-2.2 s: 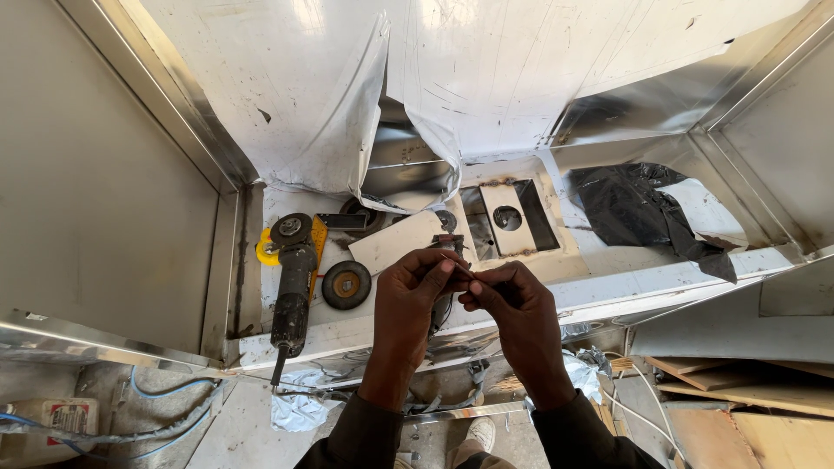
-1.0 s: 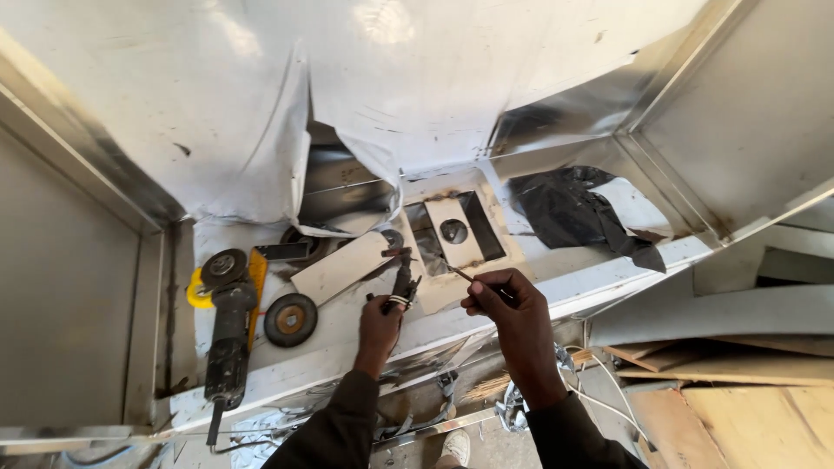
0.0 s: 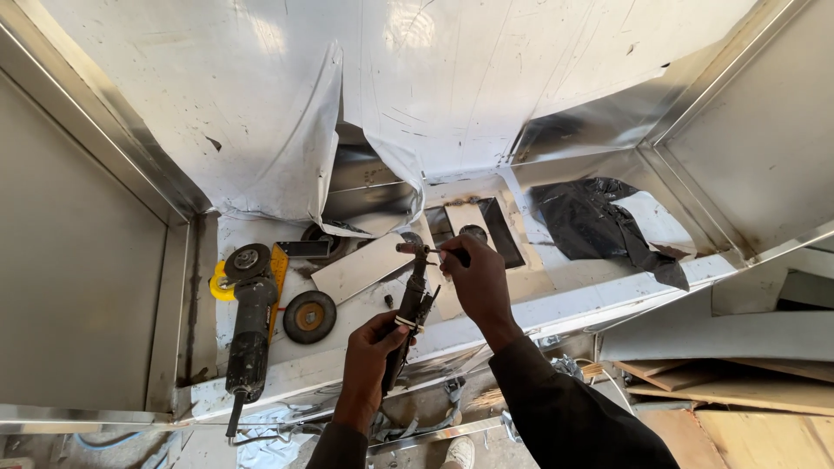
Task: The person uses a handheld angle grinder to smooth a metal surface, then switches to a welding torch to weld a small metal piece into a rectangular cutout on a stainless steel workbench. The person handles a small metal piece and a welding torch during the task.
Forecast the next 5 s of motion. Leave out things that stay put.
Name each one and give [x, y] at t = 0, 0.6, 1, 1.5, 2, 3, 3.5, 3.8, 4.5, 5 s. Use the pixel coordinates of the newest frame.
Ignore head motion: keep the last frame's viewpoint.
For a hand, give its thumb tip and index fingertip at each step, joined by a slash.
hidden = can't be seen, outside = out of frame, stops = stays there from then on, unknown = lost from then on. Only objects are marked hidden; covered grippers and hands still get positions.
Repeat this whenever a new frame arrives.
black TIG welding torch: [410, 305] [388, 308] [366, 320] [398, 319] [419, 309] [445, 317] [452, 325] [452, 329] [460, 329] [481, 330]
small black torch cap: hidden hidden hidden [410, 246] [429, 253] [459, 261] [467, 266] [470, 267] [477, 270] [499, 270]
left hand: [408, 328]/[406, 312] [381, 326]/[393, 321] [373, 349]/[362, 335] [406, 351]/[393, 335] [426, 342]/[416, 322] [449, 357]/[439, 332] [455, 365]/[446, 341] [454, 368]/[448, 343] [462, 366]/[457, 346] [477, 359]/[480, 349]
right hand: [444, 254]/[441, 254] [439, 253]/[438, 251] [396, 304]/[378, 292] [415, 244]/[409, 236] [429, 261]/[428, 250] [455, 270]/[458, 256] [464, 273]/[466, 265] [470, 265]/[471, 282] [475, 265]/[483, 280] [501, 265]/[504, 275]

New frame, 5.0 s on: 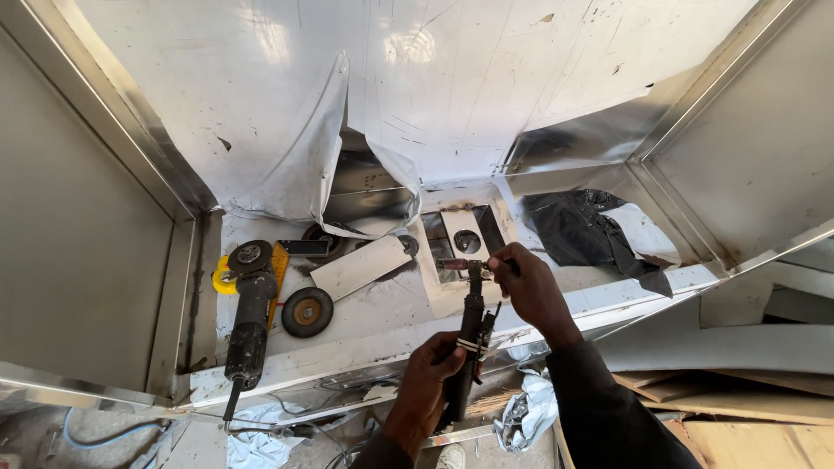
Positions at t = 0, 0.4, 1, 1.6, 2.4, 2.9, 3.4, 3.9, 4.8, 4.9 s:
black TIG welding torch: [472, 322] [498, 311] [536, 289] [523, 288] [519, 287] [519, 287] [520, 289] [520, 306] [503, 330] [504, 330]
small black torch cap: [490, 266] [515, 263] [540, 260] [529, 259] [526, 257] [526, 257] [528, 258] [514, 264] [479, 277] [482, 276]
left hand: [467, 348]/[471, 340] [494, 332]/[505, 325] [453, 326]/[447, 325] [443, 339]/[435, 337] [444, 340]/[436, 337] [442, 340]/[433, 338] [441, 339]/[434, 338] [450, 288]/[450, 279] [457, 303]/[462, 316] [461, 303]/[458, 317]
right hand: [492, 261]/[495, 271] [516, 322]/[510, 315] [531, 292]/[553, 274] [518, 290]/[537, 271] [511, 293]/[530, 273] [511, 292]/[527, 273] [511, 294]/[532, 272] [523, 319]/[538, 283] [518, 354]/[509, 307] [518, 354]/[506, 308]

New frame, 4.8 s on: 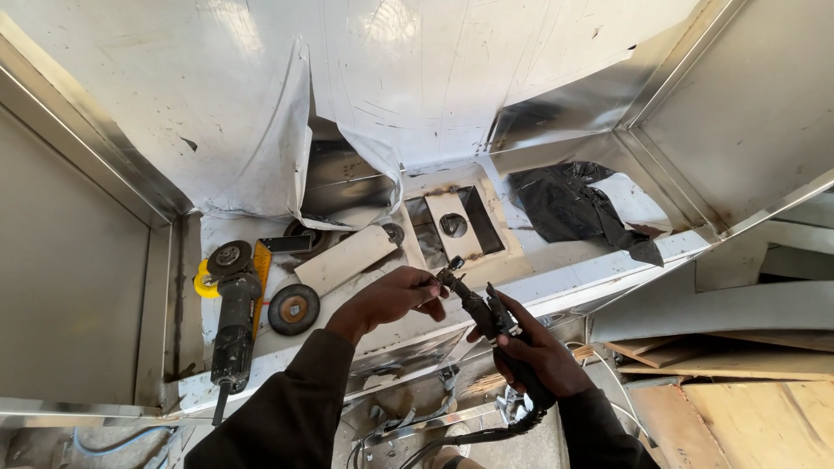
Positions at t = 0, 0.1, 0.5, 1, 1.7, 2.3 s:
black TIG welding torch: [483, 315] [484, 315] [481, 313] [477, 324] [450, 359] [431, 367]
small black torch cap: [456, 263] [458, 262] [458, 261] [443, 267] [413, 308] [395, 315]
left hand: [436, 291]/[443, 303] [440, 290]/[438, 305] [437, 286]/[434, 291] [420, 302]/[426, 317] [394, 341]/[395, 361] [375, 353]/[381, 364]
right hand: [498, 339]/[489, 290] [497, 339]/[485, 292] [496, 339]/[486, 292] [500, 353]/[472, 308] [468, 384]/[448, 345] [453, 394]/[433, 356]

